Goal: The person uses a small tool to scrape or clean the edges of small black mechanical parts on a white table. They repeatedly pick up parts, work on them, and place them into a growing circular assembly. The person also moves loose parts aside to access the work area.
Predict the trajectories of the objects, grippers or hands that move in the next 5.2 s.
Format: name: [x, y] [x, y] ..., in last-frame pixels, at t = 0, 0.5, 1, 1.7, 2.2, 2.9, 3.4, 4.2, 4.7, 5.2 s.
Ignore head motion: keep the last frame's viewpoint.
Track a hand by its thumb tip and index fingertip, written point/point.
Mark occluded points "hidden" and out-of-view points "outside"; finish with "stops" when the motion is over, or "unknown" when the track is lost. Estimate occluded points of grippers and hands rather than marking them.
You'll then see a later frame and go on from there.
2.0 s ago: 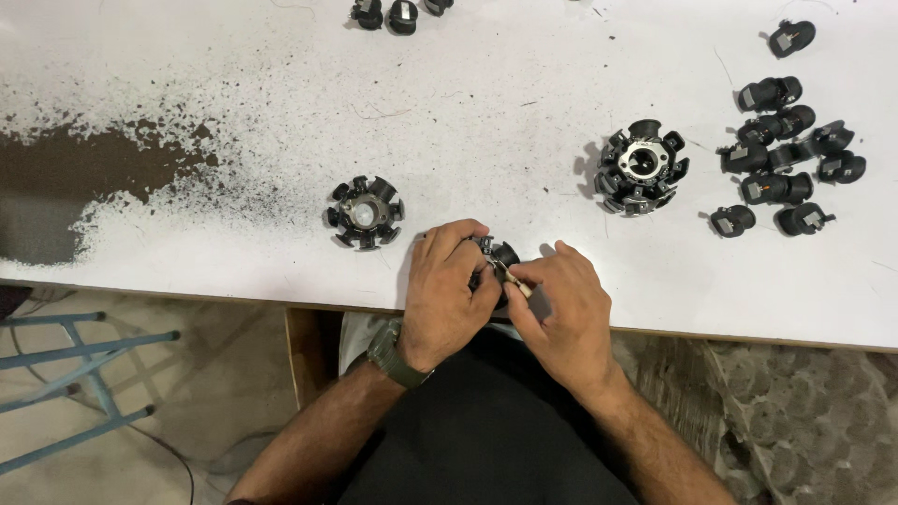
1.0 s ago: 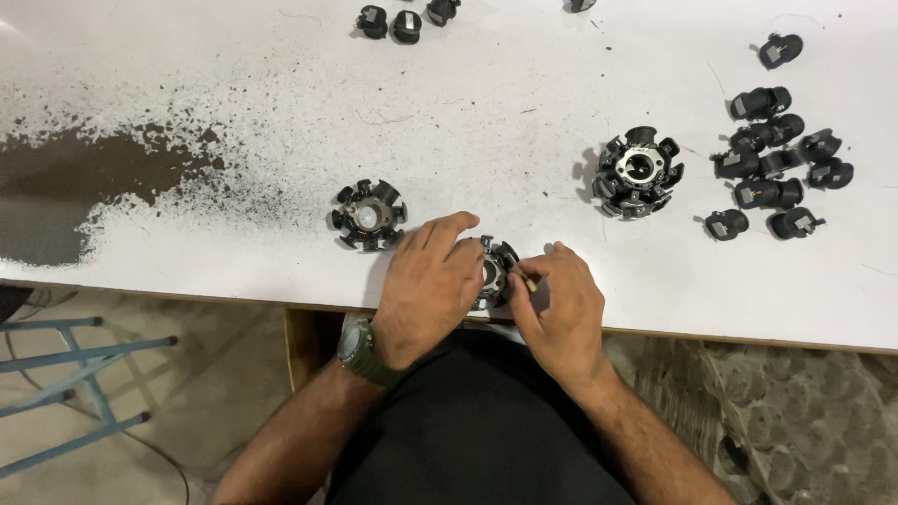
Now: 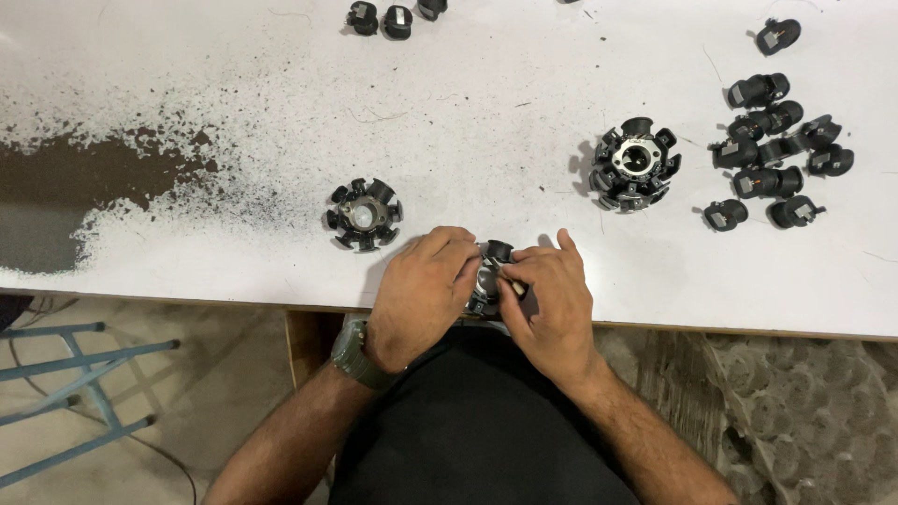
small scraper blade with taped handle: [514, 283] [511, 288] [558, 211] [513, 271] [496, 288] [500, 289] [499, 285] [504, 291] stops
black stator ring with metal hub: [484, 278] [486, 280] [546, 220] [561, 199] stops
black stator ring with metal hub: [363, 215] [363, 215] [364, 212] [462, 270] [459, 275] [462, 274] [465, 275] [465, 279] [461, 284] [458, 290]
left hand: [477, 264]/[475, 253] [471, 269]/[468, 262] [379, 215]/[320, 163] [468, 277]/[459, 260] [464, 277]/[461, 265] [465, 275]/[457, 271] [470, 274]/[462, 270] [467, 275]/[462, 266] [454, 273]/[449, 257] [455, 298]/[456, 286]
right hand: [500, 285]/[505, 272] [498, 288]/[503, 275] [553, 217]/[558, 208] [508, 276]/[517, 263] [486, 289]/[489, 273] [490, 290]/[495, 277] [492, 284]/[493, 273] [496, 292]/[497, 277] [496, 281]/[504, 270] [493, 284]/[500, 272]

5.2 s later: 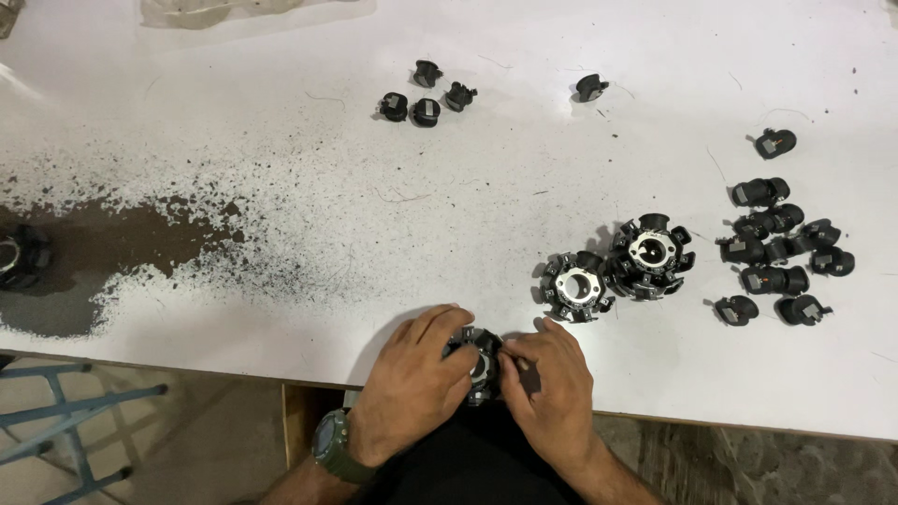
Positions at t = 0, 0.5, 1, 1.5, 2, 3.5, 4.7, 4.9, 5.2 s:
small scraper blade with taped handle: [518, 362] [509, 379] [508, 377] [502, 362] [614, 338] [813, 337] [588, 336] [579, 340] [581, 340]
black stator ring with metal hub: [470, 365] [475, 368] [478, 368] [477, 367] [498, 362] [763, 229] stops
black stator ring with metal hub: [14, 257] [14, 257] [14, 257] [14, 257] [14, 257] [14, 257] [395, 292] [435, 295] [466, 314]
left hand: [465, 370]/[467, 358] [465, 357]/[464, 341] [467, 361]/[466, 345] [467, 361]/[461, 355] [532, 394]/[513, 307] [679, 291]/[696, 185] [414, 327]/[418, 239] [442, 372]/[412, 247] [478, 359]/[467, 267]
right hand: [503, 356]/[511, 346] [496, 379]/[501, 364] [495, 376]/[499, 363] [495, 368]/[497, 359] [613, 349]/[630, 341] [809, 350]/[829, 356] [592, 345]/[599, 333] [585, 350]/[593, 338] [584, 350]/[593, 338]

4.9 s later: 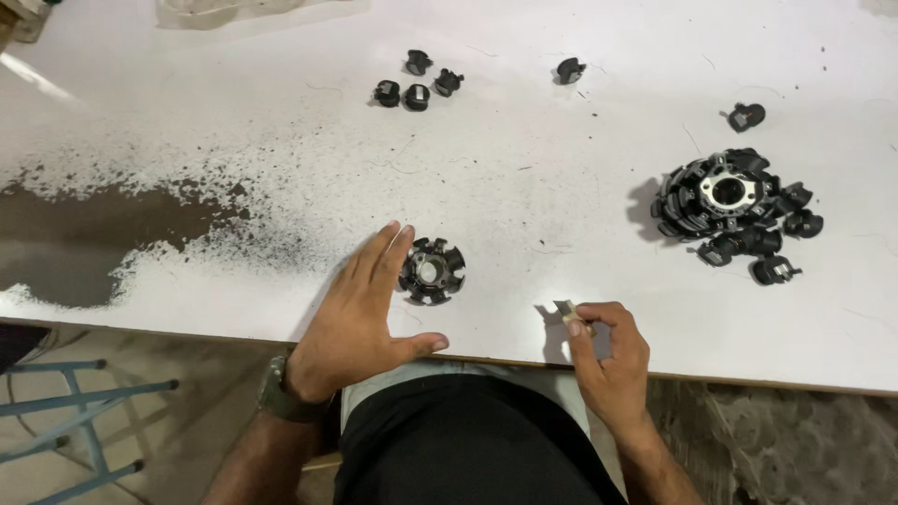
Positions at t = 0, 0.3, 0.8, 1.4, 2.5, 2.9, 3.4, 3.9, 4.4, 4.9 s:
small scraper blade with taped handle: [570, 314] [571, 314] [502, 306] [507, 321] [505, 319] [509, 319] [506, 320] [511, 322] [508, 327] [506, 327]
black stator ring with metal hub: [429, 271] [461, 292] [471, 304] [473, 307] stops
left hand: [438, 345]/[407, 226] [474, 335]/[461, 248] [477, 309]/[472, 293] [473, 313]/[471, 306] stops
right hand: [575, 324]/[583, 312] [574, 324]/[582, 312] [504, 316]/[514, 299] [496, 322]/[504, 308] [496, 321]/[505, 310] [499, 320]/[506, 311] [494, 321]/[502, 309] [500, 325]/[508, 311] [498, 329]/[510, 319] [494, 327]/[502, 315]

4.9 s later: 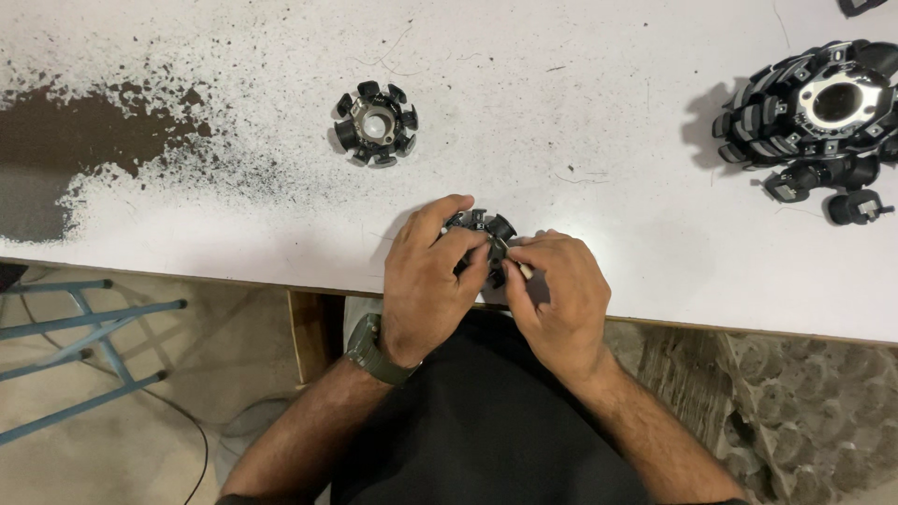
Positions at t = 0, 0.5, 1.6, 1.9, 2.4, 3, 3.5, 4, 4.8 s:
left hand: [483, 250]/[478, 238] [479, 252]/[478, 243] [476, 230]/[490, 199] [462, 226]/[488, 209] [473, 220]/[475, 212] [467, 241]/[466, 211] [476, 254]/[461, 210] [458, 243]/[461, 223] [466, 234]/[467, 221]
right hand: [506, 263]/[516, 252] [511, 263]/[518, 254] [515, 250]/[523, 240] [510, 251]/[519, 240] [505, 251]/[514, 243] [506, 251]/[516, 240] [507, 248]/[517, 238] [504, 249]/[513, 238] [496, 250]/[502, 240]

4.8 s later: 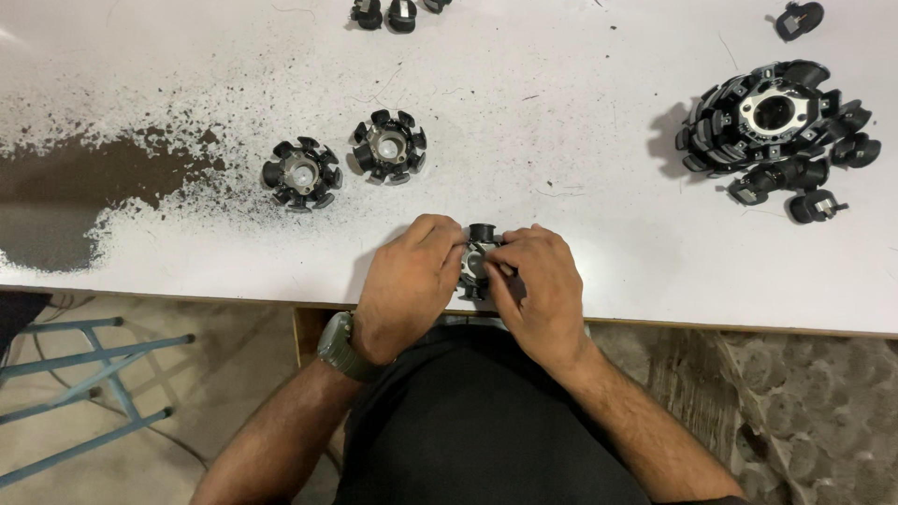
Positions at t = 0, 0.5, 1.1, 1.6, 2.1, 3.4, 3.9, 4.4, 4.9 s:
small scraper blade with taped handle: [501, 267] [501, 270] [557, 256] [594, 249] [533, 262] [519, 281] [519, 284] [516, 279] [522, 285]
black stator ring with metal hub: [477, 261] [478, 263] [530, 256] [617, 223] stops
black stator ring with metal hub: [389, 146] [389, 146] [389, 146] [442, 225] [476, 273] [479, 271] [478, 273] stops
left hand: [459, 251]/[460, 240] [456, 261]/[457, 248] [437, 164]/[375, 85] [451, 284]/[469, 169] [503, 306]/[487, 225] [480, 273]/[479, 259] [485, 274]/[484, 259] [492, 273]/[488, 265] [491, 274]/[484, 271]
right hand: [488, 265]/[493, 255] [491, 269]/[494, 258] [543, 249]/[550, 243] [583, 249]/[596, 242] [530, 268]/[540, 258] [509, 282]/[516, 270] stops

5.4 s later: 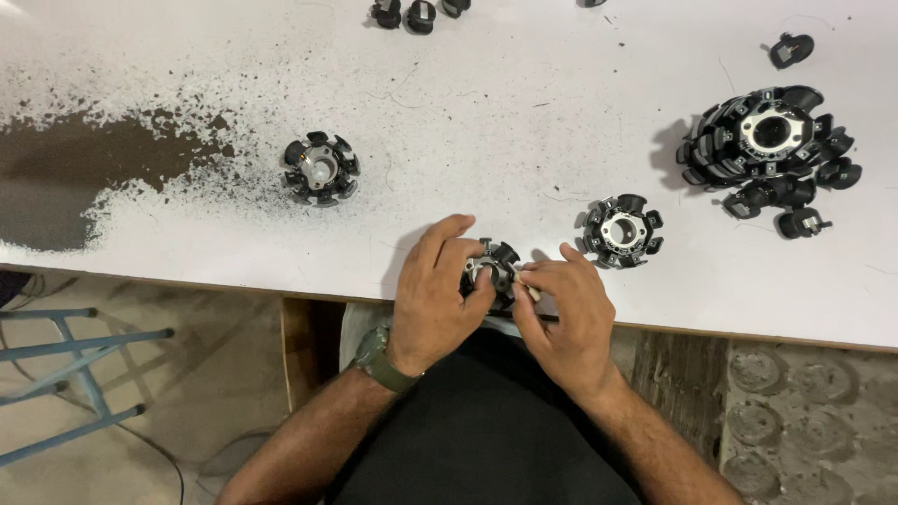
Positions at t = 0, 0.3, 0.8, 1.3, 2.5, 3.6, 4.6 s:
small scraper blade with taped handle: [528, 286] [527, 278] [521, 274] [513, 291] [564, 235] [486, 274] [483, 273]
black stator ring with metal hub: [487, 275] [482, 277] [480, 279] [486, 282] [546, 235] [559, 206] [559, 206]
black stator ring with metal hub: [320, 170] [320, 170] [320, 170] [320, 170] [320, 170] [449, 264] [449, 264]
left hand: [484, 272]/[477, 250] [479, 260]/[480, 245] [473, 281]/[478, 268] [478, 269]/[476, 258] [392, 179]/[320, 132] [450, 267]/[445, 253] [452, 263]/[447, 262]
right hand: [516, 281]/[524, 271] [518, 274]/[525, 264] [510, 272]/[516, 262] [503, 292]/[508, 281] [555, 240]/[563, 232] [478, 277]/[482, 264] [473, 275]/[478, 264]

